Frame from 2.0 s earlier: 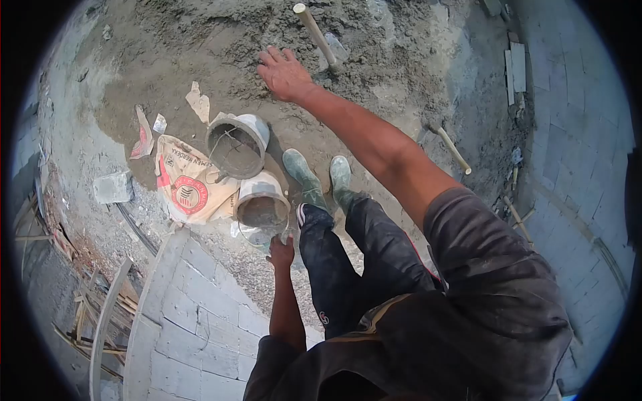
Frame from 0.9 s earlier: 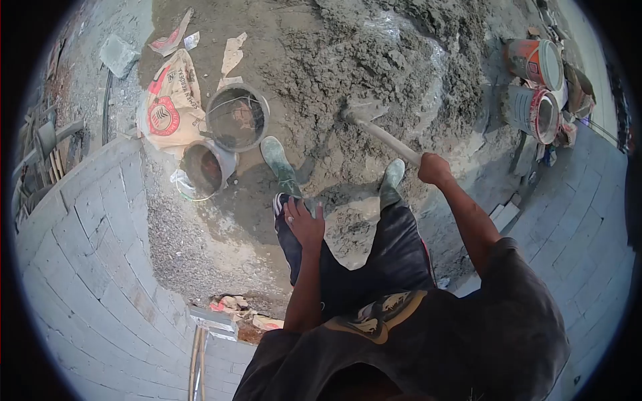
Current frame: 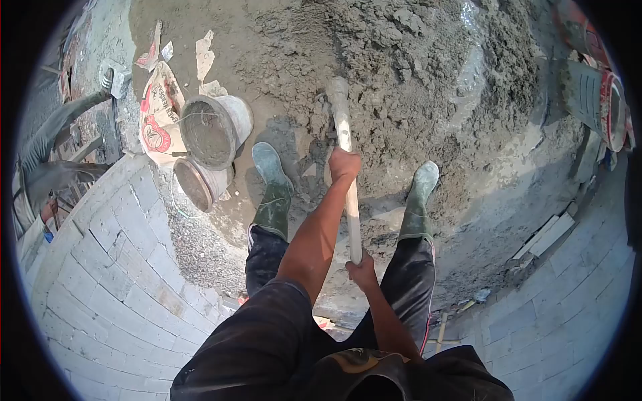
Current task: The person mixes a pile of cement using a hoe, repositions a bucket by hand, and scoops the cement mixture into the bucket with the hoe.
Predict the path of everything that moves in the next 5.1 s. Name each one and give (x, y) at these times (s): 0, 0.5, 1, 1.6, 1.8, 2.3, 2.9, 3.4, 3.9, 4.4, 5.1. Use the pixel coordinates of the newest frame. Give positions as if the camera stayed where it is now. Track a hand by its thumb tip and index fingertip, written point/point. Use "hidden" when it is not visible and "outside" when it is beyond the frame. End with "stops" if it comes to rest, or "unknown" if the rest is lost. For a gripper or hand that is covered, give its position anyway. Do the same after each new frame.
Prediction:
hoe with a thick pale wooden handle: (345, 150) (300, 126) (354, 46) (373, 169) (434, 71) (342, 148) (350, 175) outside (340, 160) (269, 5) (347, 234)
left hand: (355, 153)/(345, 153) (303, 110)/(299, 118) (369, 14)/(362, 24) (398, 178)/(387, 169) (452, 61)/(440, 61) (367, 157)/(354, 156) (361, 191)/(348, 180) outside (346, 145)/(332, 137) (288, 10)/outside (359, 239)/(354, 238)
right hand: (348, 264)/(350, 255) (328, 227)/(332, 219) (362, 164)/(366, 158) (355, 277)/(359, 269) (403, 169)/(407, 163) (344, 267)/(351, 256) (349, 279)/(354, 272) (267, 17)/(267, 16) (330, 258)/(332, 255) (270, 90)/(269, 89) (353, 332)/(357, 327)

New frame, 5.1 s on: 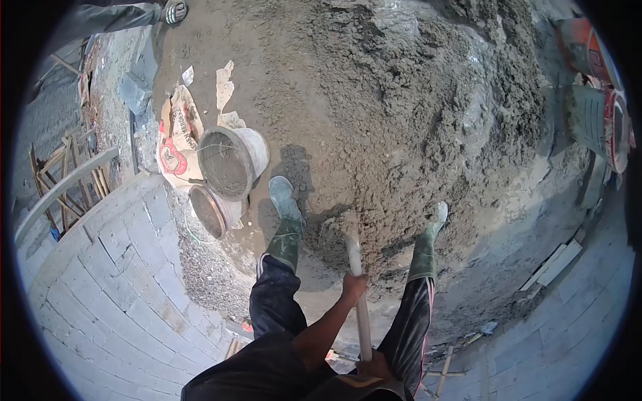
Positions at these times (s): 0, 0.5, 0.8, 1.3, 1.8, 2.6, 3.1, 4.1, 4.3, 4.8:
hoe with a thick pale wooden handle: (356, 271) (335, 14) (364, 141) (353, 208) (406, 174) (489, 193) (496, 223) (500, 203) (506, 207) (495, 216)
digging tool with a slim wooden handle: hidden hidden hidden hidden hidden (424, 307) (424, 307) (424, 307) (431, 313) (446, 326)
left hand: (367, 275)/(362, 275) (347, 36)/(323, 24) (376, 138)/(362, 135) (377, 232)/(367, 229) (411, 174)/(402, 168) (489, 191)/(482, 177) (478, 221)/(477, 221) (479, 204)/(477, 202) (484, 203)/(483, 202) (491, 225)/(485, 222)
right hand: (356, 363)/(361, 359) (331, 97)/(333, 94) (352, 241)/(355, 234) (365, 324)/(374, 311) (385, 269)/(390, 262) (447, 266)/(448, 258) (487, 287)/(493, 274) (503, 266)/(502, 257) (509, 262)/(506, 255) (410, 336)/(405, 335)

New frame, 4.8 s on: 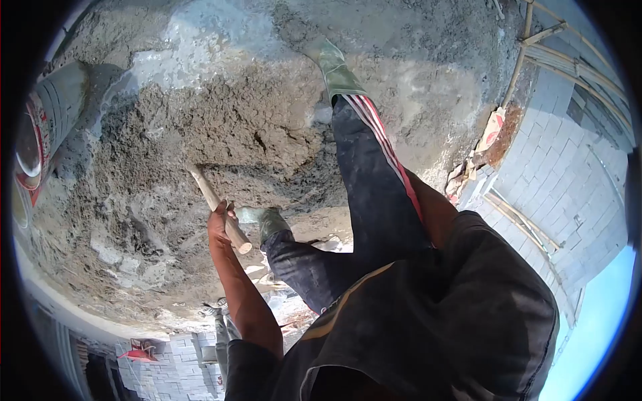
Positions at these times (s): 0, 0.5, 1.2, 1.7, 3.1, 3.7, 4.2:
hoe with a thick pale wooden handle: (213, 200) (213, 201) (222, 198) (289, 209) (126, 212) (188, 203) (142, 185)
digging tool with a slim wooden handle: (393, 101) (418, 71) (422, 9) stops
left hand: (221, 199)/(224, 201) (227, 203)/(228, 208) (215, 181)/(220, 187) (306, 204)/(306, 205) (116, 200)/(115, 205) (187, 203)/(180, 208) (149, 173)/(146, 179)
right hand: (385, 179)/(386, 178) (485, 107)/(481, 99) (261, 165)/(268, 138) (367, 244)/(365, 229) (182, 213)/(183, 202) (277, 211)/(273, 200) (198, 199)/(199, 195)

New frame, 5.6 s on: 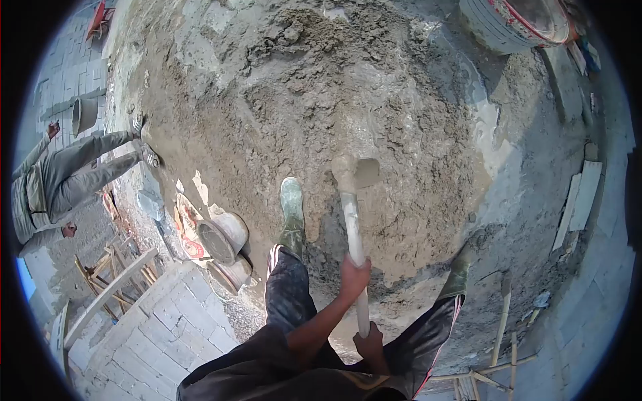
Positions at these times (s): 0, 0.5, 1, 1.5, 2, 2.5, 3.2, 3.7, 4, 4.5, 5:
hoe with a thick pale wooden handle: (354, 236) (308, 96) (354, 258) (275, 105) (367, 273) (220, 79) (339, 257) (302, 43) (354, 137) (346, 112) (371, 74)
left hand: (368, 259)/(359, 257) (319, 101)/(295, 86) (369, 283)/(359, 278) (288, 110)/(267, 102) (381, 281)/(379, 283) (238, 92)/(216, 83) (354, 267)/(350, 264) (321, 66)/(295, 52) (362, 132)/(346, 128) (366, 120)/(347, 111) (376, 90)/(362, 60)
right hand: (356, 334)/(364, 326) (316, 181)/(319, 179) (360, 349)/(367, 342) (289, 178)/(294, 175) (365, 356)/(373, 350) (239, 142)/(242, 143) (368, 353)/(378, 345) (309, 98)/(311, 103) (356, 235)/(361, 232) (365, 235)/(374, 224) (361, 141)/(362, 139)

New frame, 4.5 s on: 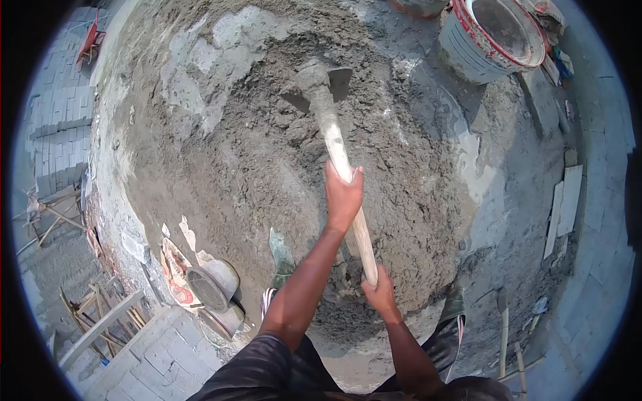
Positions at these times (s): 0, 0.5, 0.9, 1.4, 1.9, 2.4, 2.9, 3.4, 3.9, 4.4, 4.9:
hoe with a thick pale wooden handle: (339, 160) (359, 120) (398, 304) (276, 71) (372, 203) (342, 218) (269, 130) (356, 306) (216, 99) (319, 204) (336, 258)
left hand: (360, 168)/(341, 160) (364, 134)/(349, 104) (406, 318)/(389, 305) (289, 82)/(285, 82) (377, 199)/(363, 190) (361, 260)/(357, 253) (282, 139)/(266, 131) (372, 313)/(362, 311) (230, 106)/(211, 93) (328, 205)/(311, 197) (352, 277)/(343, 274)
right hand: (363, 279)/(371, 267) (353, 187)/(354, 186) (390, 388)/(392, 385) (269, 125)/(270, 127) (364, 266)/(364, 266) (353, 332)/(360, 320) (292, 200)/(298, 193) (377, 383)/(386, 375) (214, 138)/(215, 139) (324, 273)/(326, 272) (352, 364)/(355, 360)

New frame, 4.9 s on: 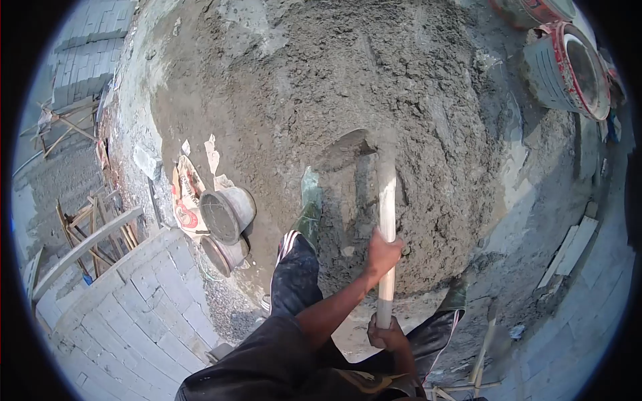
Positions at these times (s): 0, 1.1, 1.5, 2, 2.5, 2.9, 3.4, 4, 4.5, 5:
hoe with a thick pale wooden handle: (387, 216) (404, 227) (398, 239) (276, 62) (397, 238) (432, 322) (424, 74) (433, 321) (510, 78) (482, 211)
left hand: (399, 239)/(388, 234) (412, 241)/(394, 231) (407, 272)/(404, 267) (290, 87)/(276, 66) (405, 268)/(381, 240) (444, 333)/(439, 330) (422, 98)/(412, 66) (444, 329)/(440, 330) (501, 97)/(491, 67) (463, 250)/(457, 214)
right hand: (371, 329)/(374, 325) (390, 304)/(392, 304) (370, 348)/(373, 339) (267, 105)/(267, 105) (393, 309)/(394, 304) (402, 387)/(407, 377) (404, 117)/(405, 114) (394, 396)/(402, 385) (485, 128)/(484, 124) (450, 276)/(451, 268)

